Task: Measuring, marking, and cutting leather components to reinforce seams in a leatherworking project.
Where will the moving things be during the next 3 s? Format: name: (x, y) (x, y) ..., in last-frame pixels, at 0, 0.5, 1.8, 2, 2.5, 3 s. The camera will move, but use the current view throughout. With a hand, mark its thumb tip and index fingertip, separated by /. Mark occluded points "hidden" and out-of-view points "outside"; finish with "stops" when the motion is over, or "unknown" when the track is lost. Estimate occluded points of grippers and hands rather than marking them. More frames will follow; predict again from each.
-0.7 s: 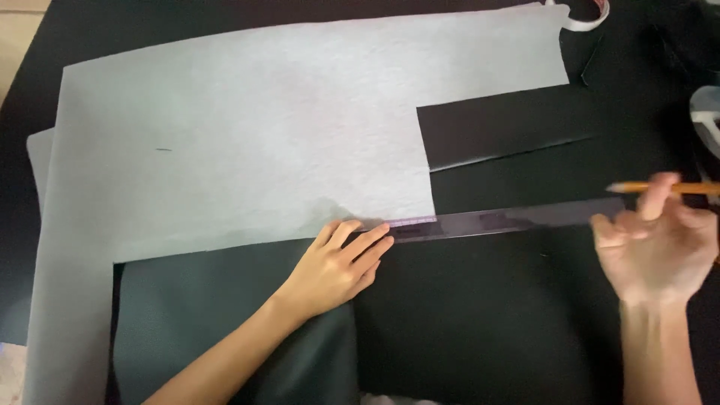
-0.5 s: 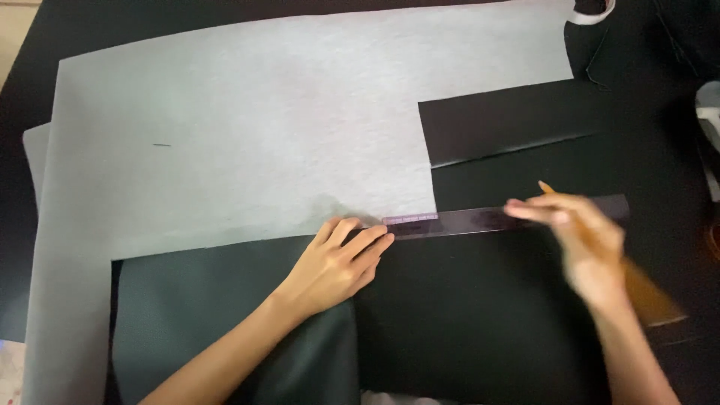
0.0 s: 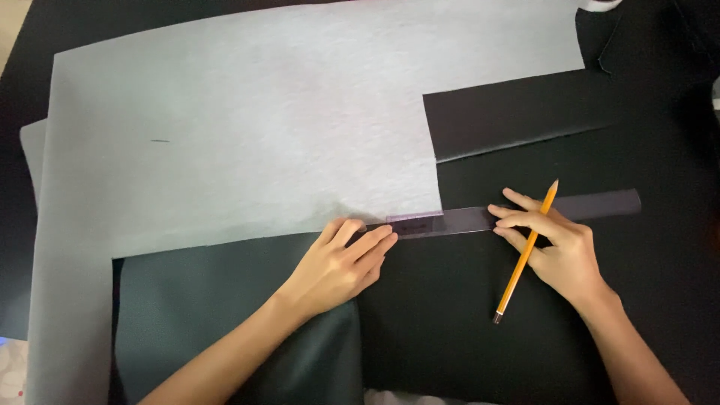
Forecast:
right hand: (497, 236)/(499, 228) (499, 235)/(501, 216) stops

